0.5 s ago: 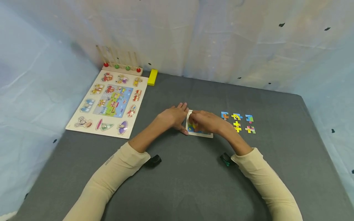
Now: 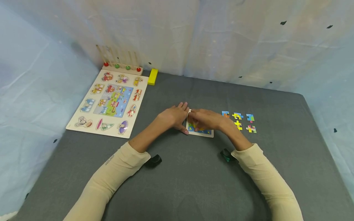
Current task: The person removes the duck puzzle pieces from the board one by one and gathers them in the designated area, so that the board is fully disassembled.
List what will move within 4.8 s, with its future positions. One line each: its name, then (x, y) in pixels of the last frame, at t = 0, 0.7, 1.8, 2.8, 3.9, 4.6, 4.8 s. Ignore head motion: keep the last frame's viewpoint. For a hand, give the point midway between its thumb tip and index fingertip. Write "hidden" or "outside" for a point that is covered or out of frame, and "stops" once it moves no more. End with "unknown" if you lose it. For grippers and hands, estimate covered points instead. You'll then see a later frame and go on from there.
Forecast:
blue and green corner jigsaw piece: (191, 127) (192, 128) (215, 124) (227, 136) stops
right hand: (191, 129) (191, 129) (212, 122) (226, 139) (200, 132) stops

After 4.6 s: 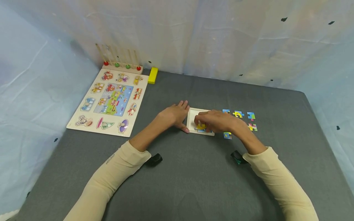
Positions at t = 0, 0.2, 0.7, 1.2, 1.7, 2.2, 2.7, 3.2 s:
yellow and blue edge jigsaw piece: (201, 128) (202, 126) (234, 126) (240, 137) stops
right hand: (200, 129) (201, 127) (233, 129) (240, 136) (237, 138) (221, 127) (206, 130) (209, 127)

